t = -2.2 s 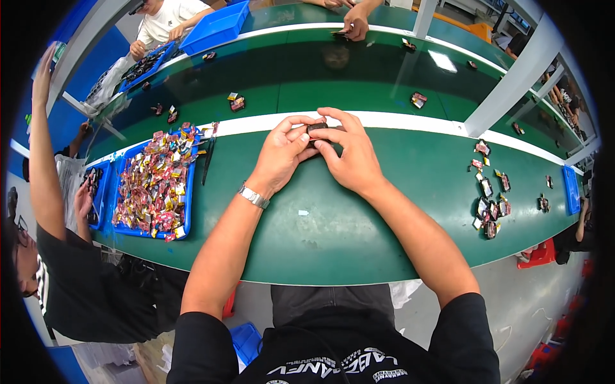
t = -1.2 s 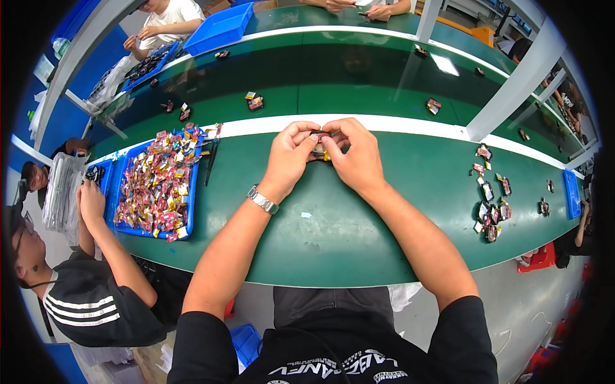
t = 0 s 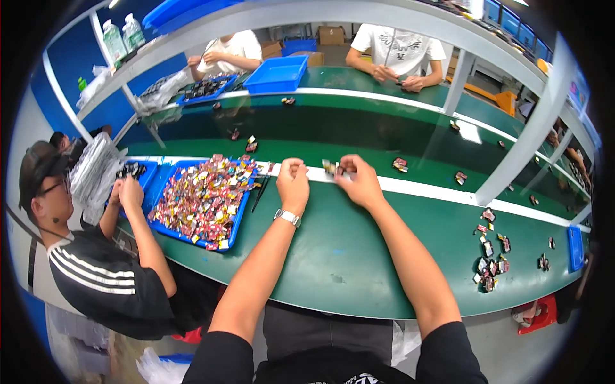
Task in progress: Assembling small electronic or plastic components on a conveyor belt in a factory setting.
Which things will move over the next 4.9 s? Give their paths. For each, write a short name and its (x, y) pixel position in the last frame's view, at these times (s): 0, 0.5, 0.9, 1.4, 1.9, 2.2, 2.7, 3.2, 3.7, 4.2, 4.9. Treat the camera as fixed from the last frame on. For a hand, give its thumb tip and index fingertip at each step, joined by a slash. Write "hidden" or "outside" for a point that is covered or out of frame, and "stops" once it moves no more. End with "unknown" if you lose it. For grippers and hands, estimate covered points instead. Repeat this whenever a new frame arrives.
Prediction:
black casing with red circuit board and battery: (338, 170) (353, 209) (357, 195) (354, 194) (358, 197) (358, 201) (359, 200) (360, 196) (362, 190) (356, 184) (357, 193)
left hand: (304, 165)/(304, 164) (341, 195)/(350, 198) (343, 198)/(349, 191) (346, 199)/(352, 190) (348, 204)/(354, 192) (349, 208)/(356, 195) (346, 205)/(353, 195) (347, 203)/(353, 194) (345, 201)/(352, 194) (340, 198)/(347, 188) (345, 201)/(349, 191)
right hand: (339, 180)/(345, 165) (357, 217)/(349, 196) (351, 207)/(357, 196) (359, 207)/(354, 197) (358, 211)/(357, 207) (358, 212)/(357, 209) (354, 211)/(354, 205) (353, 212)/(351, 204) (351, 212)/(348, 202) (350, 209)/(347, 198) (354, 203)/(356, 196)

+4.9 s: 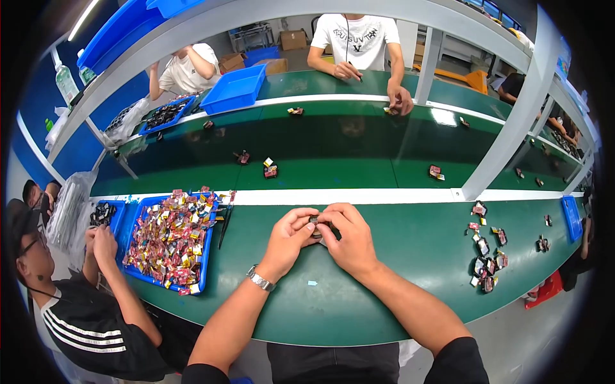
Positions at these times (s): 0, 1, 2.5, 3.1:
black casing with red circuit board and battery: (317, 227) (318, 228) (326, 229) (354, 166)
right hand: (323, 226)/(323, 219) (321, 231)/(322, 223) (320, 232)/(323, 218) (344, 172)/(356, 152)

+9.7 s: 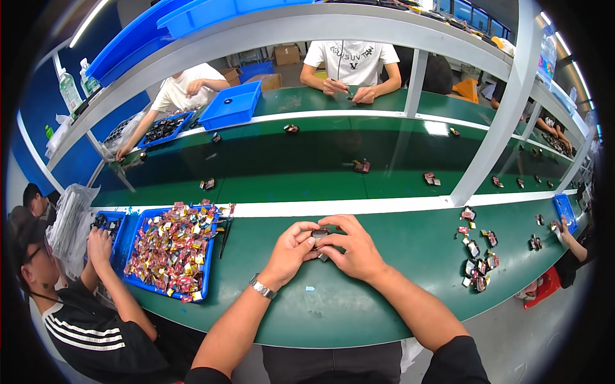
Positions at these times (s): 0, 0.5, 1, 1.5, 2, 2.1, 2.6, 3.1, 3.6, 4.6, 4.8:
black casing with red circuit board and battery: (320, 237) (319, 237) (321, 237) (324, 234) (326, 235) (325, 236) (331, 239) (332, 246) (335, 241) (342, 248) (344, 247)

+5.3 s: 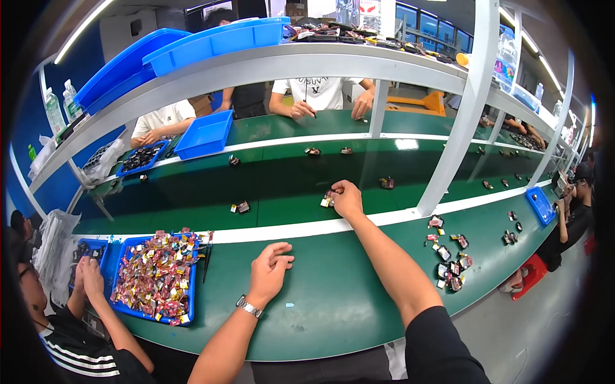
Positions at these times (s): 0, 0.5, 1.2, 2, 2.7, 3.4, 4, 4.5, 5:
black casing with red circuit board and battery: (330, 199) (395, 190) stops
black casing with red circuit board and battery: (386, 182) (387, 182) (302, 273) (290, 265) (296, 267) stops
left hand: (282, 258)/(285, 246) (286, 259)/(290, 254) (295, 262)/(302, 255) (289, 258)/(293, 249) (295, 268)/(299, 252) (291, 263)/(297, 252) stops
right hand: (330, 196)/(331, 192) (392, 182)/(400, 182) (310, 262)/(310, 256) (310, 267)/(301, 260) (305, 271)/(302, 267) (300, 268)/(298, 261) (299, 267)/(294, 260) (297, 267)/(292, 259) (300, 260)/(303, 254)

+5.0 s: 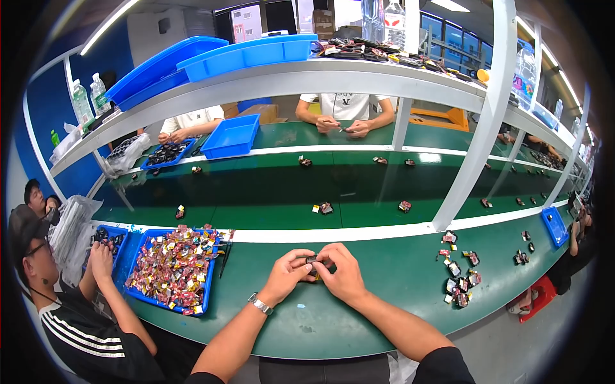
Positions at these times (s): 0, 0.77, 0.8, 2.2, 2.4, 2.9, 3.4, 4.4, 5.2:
black casing with red circuit board and battery: (313, 267) (322, 266) (321, 266) (425, 213) (425, 213) (425, 213) (425, 213) (425, 213) hidden
black casing with red circuit board and battery: (325, 208) (325, 208) (325, 208) (308, 283) (300, 277) (306, 274) (311, 275) (312, 273) (323, 267)
right hand: (318, 264)/(321, 259) (317, 263)/(318, 257) (317, 263)/(318, 257) (327, 278)/(317, 255) (327, 275)/(319, 261) (321, 273)/(319, 268) (318, 279)/(317, 273) (317, 273)/(315, 268) (315, 274)/(313, 267)

